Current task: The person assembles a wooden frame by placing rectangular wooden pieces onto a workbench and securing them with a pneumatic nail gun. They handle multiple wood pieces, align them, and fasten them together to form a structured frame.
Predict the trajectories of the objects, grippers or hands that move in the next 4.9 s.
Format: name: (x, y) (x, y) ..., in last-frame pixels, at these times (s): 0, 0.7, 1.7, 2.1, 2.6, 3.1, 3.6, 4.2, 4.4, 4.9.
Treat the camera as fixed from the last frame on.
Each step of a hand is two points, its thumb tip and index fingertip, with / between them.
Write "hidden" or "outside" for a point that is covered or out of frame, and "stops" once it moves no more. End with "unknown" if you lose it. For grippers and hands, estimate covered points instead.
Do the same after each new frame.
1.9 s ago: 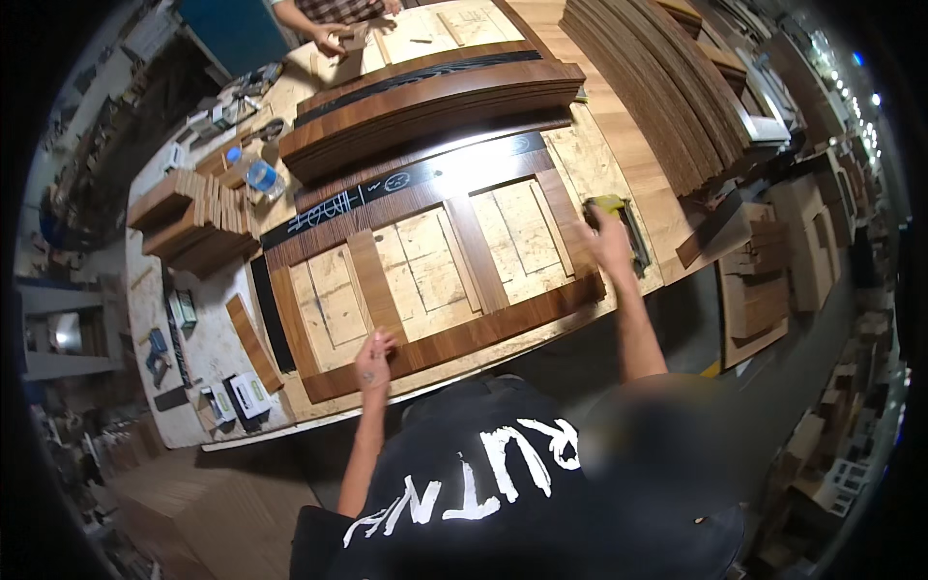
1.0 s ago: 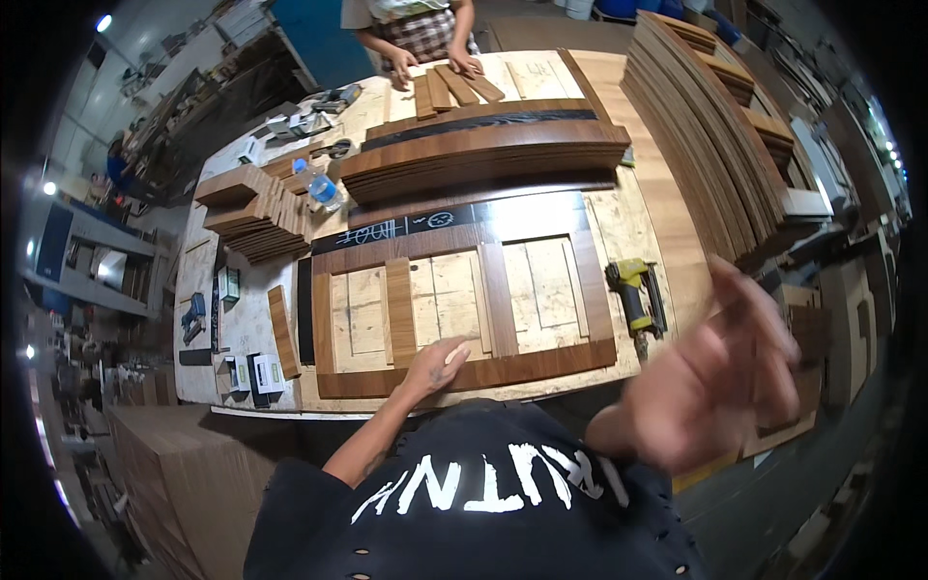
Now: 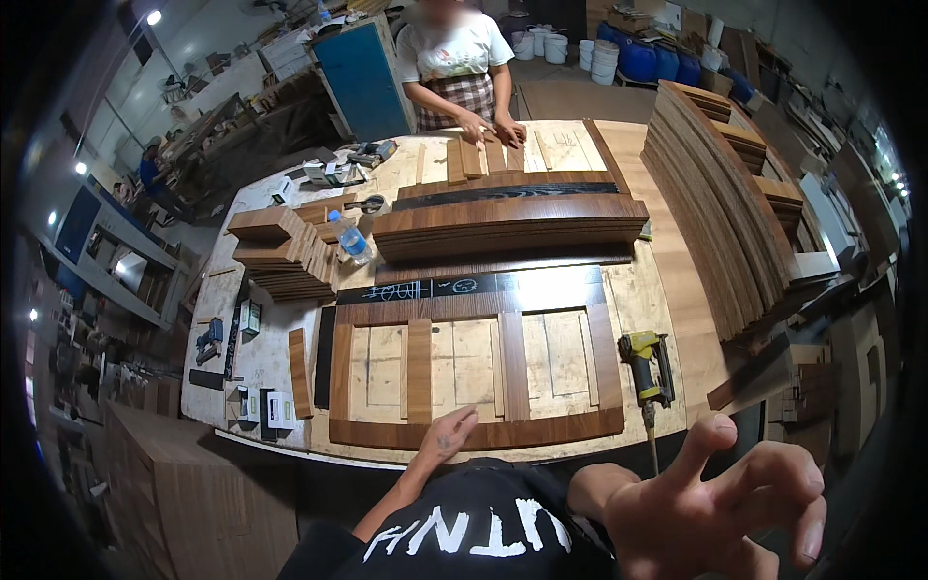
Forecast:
assembled wooden frame: (467, 362) (467, 362) (480, 364) (469, 359) (435, 375) (542, 449) (736, 401) (805, 304) (797, 276) (757, 200)
left hand: (473, 418)/(472, 406) (476, 422)/(473, 412) (434, 379)/(412, 360) (425, 378)/(397, 360) (403, 385)/(383, 347) (502, 523)/(564, 491) (799, 512)/(862, 462) (829, 254)/(833, 230) (805, 213)/(806, 195) (805, 201)/(787, 188)

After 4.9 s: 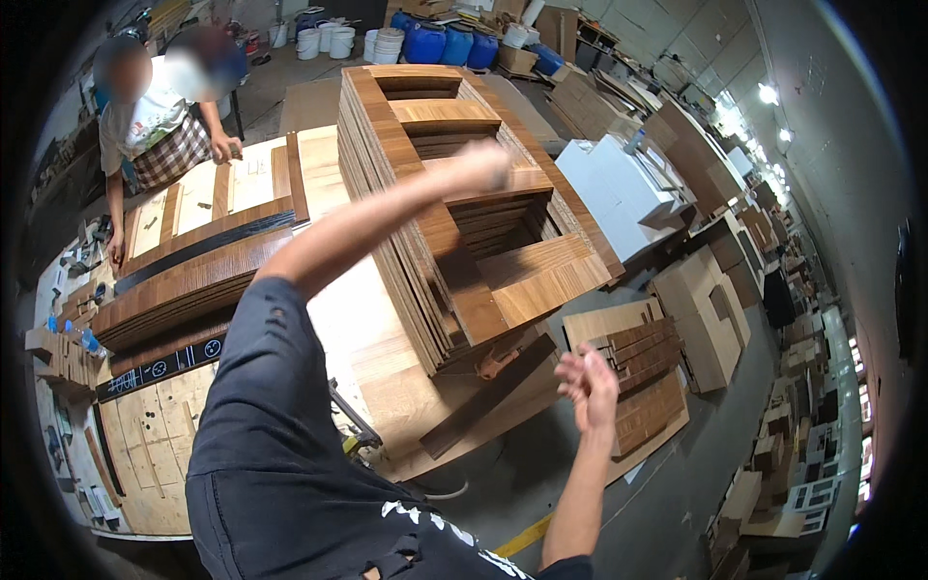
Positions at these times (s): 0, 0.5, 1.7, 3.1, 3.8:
assembled wooden frame: (476, 186) (469, 165) (466, 161) (471, 145) (471, 145)
yellow pneumatic nail gun: (352, 423) (352, 423) (352, 423) (352, 423) (335, 414)
left hand: (528, 180)/(502, 166) (512, 300)/(506, 274) (518, 303)/(496, 265) (322, 543)/(313, 538) (216, 549)/(216, 549)
right hand: (590, 357)/(581, 344) (534, 494)/(524, 490) (508, 519)/(505, 513) (442, 571)/(444, 572) (337, 439)/(350, 415)

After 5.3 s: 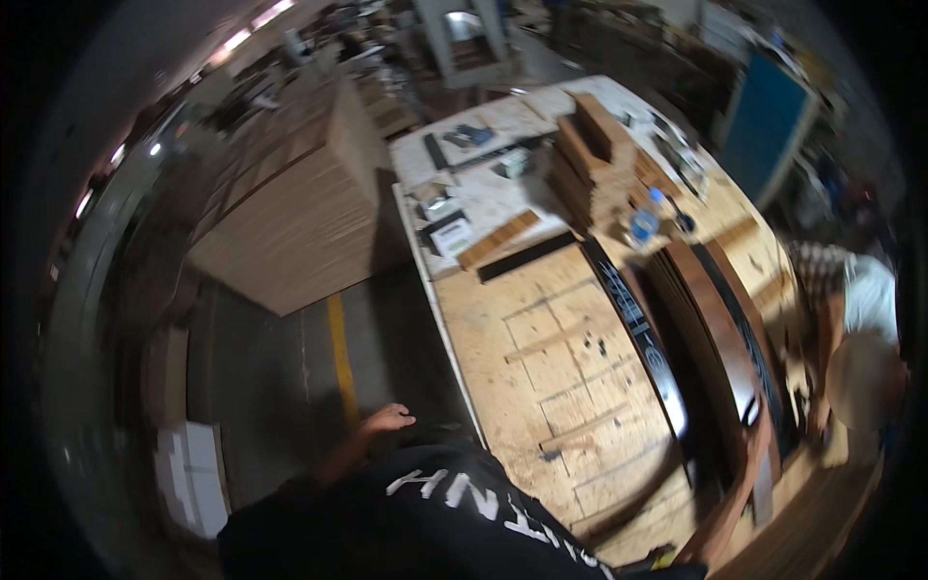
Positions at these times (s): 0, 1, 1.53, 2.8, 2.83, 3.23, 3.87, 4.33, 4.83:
long brown wooden board: (721, 336) (618, 333) stops
long brown wooden board: (728, 336) (649, 356) (516, 373) (506, 400) (508, 399) (502, 397) stops
short wooden slat: hidden hidden hidden hidden hidden hidden (592, 149) (573, 159) (552, 211)
short wooden slat: hidden hidden hidden hidden hidden hidden hidden (564, 165) (541, 213)
short wooden slat: hidden hidden hidden hidden hidden hidden hidden (568, 162) (546, 212)
left hand: (414, 421)/(404, 416) (417, 420)/(411, 419) (429, 367)/(430, 370) (606, 132)/(588, 141) (609, 131)/(592, 142) (623, 146)/(589, 139) (610, 199)/(594, 153) (587, 174)/(586, 184) (543, 225)/(548, 231)
right hand: (737, 415)/(762, 387) (647, 404)/(670, 384) (522, 450)/(551, 433) (502, 463)/(532, 459) (503, 462)/(533, 458) (497, 450)/(528, 451) (498, 448)/(529, 448) (507, 448)/(532, 449) (528, 414)/(549, 424)

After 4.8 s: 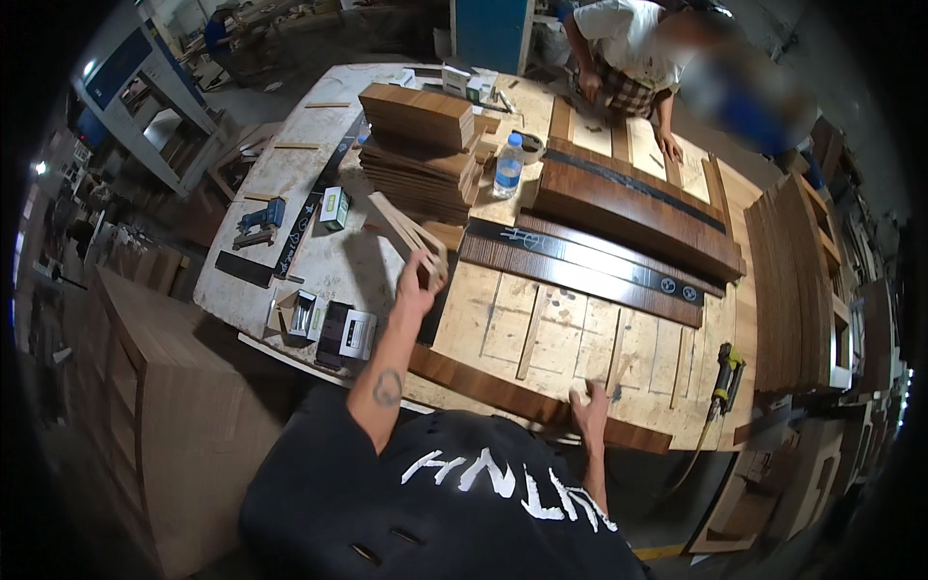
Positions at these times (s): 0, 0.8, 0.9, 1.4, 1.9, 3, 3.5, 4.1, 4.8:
short wooden slat: (410, 232) (497, 322) (470, 309) (460, 312) (456, 302) (455, 300) (455, 301) (453, 301) (454, 308)
short wooden slat: (402, 244) (552, 364) (561, 369) (569, 381) (559, 356) (546, 342) (539, 332) (545, 334) (537, 327)
short wooden slat: (406, 238) (548, 357) (557, 364) (564, 377) (570, 354) (552, 335) (546, 323) (559, 325) (624, 350)
left hand: (416, 252)/(422, 253) (496, 365)/(469, 342) (475, 353)/(447, 328) (464, 347)/(437, 325) (462, 327)/(443, 299) (465, 321)/(447, 297) (464, 326)/(445, 298) (470, 328)/(449, 300) (535, 371)/(530, 337)
right hand: (565, 393)/(581, 381) (553, 350)/(543, 350) (564, 354)/(555, 354) (573, 366)/(562, 365) (562, 349)/(564, 344) (535, 353)/(567, 331) (533, 347)/(564, 323) (552, 346)/(584, 329) (604, 367)/(618, 352)

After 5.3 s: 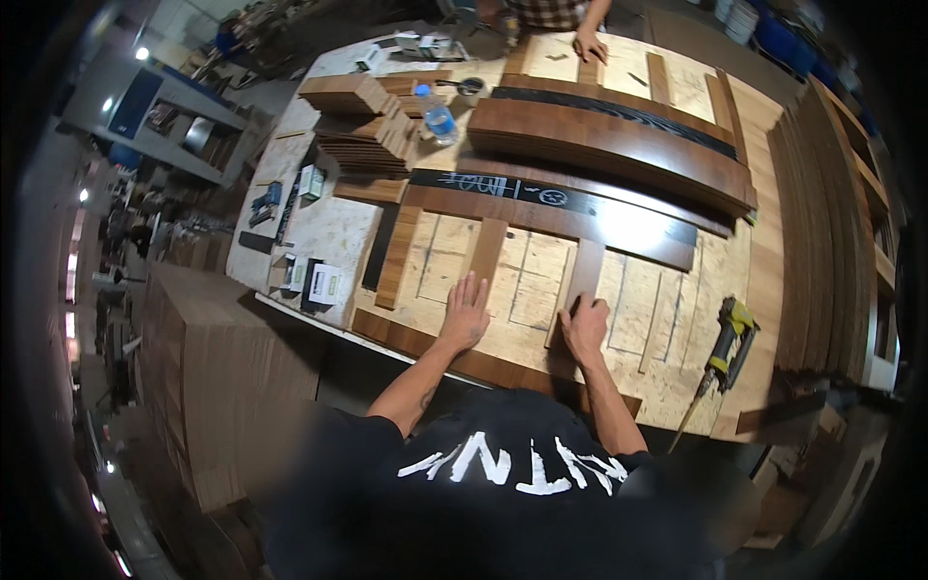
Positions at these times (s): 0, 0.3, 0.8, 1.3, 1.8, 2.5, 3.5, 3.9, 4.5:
long brown wooden board: (490, 371) (490, 371) (490, 371) (490, 371) (508, 367) (498, 366) (487, 363) (492, 359) (511, 358)
short wooden slat: (368, 188) (368, 188) (366, 193) (470, 255) (669, 325) stops
left hand: (484, 311)/(478, 278) (443, 218)/(416, 205) (404, 186)/(369, 195) (466, 324)/(474, 286) (534, 369)/(527, 342) (503, 367)/(493, 345) (438, 351)/(426, 344) (371, 328)/(355, 327) (377, 320)/(369, 318)
right hand: (563, 311)/(582, 297) (597, 318)/(611, 305) (619, 349)/(633, 343) (574, 323)/(579, 309) (648, 334)/(682, 321) (655, 333)/(676, 320) (676, 355)/(690, 350) (639, 401)/(654, 396) (654, 393)/(669, 390)

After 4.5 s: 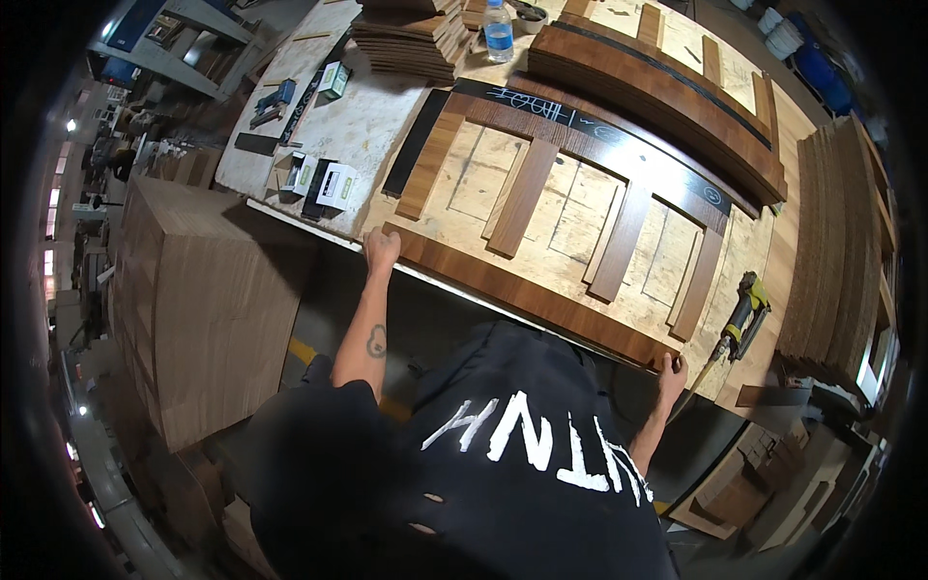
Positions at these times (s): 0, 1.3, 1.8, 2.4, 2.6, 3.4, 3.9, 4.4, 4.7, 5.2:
left hand: (390, 233)/(380, 231) (419, 212)/(402, 211) (548, 268)/(539, 238) (633, 353)/(646, 319) (634, 353)/(647, 320) (636, 352)/(649, 319) (637, 353)/(649, 319) (653, 364)/(673, 324) (659, 364)/(674, 332) (655, 363)/(670, 333)
right hand: (667, 352)/(679, 352) (674, 335)/(685, 337) (674, 347)/(689, 337) (663, 358)/(673, 334) (668, 360)/(676, 335) (664, 362)/(674, 336) (664, 361)/(674, 336) (680, 339)/(686, 321) (695, 294)/(700, 281) (698, 286)/(702, 272)

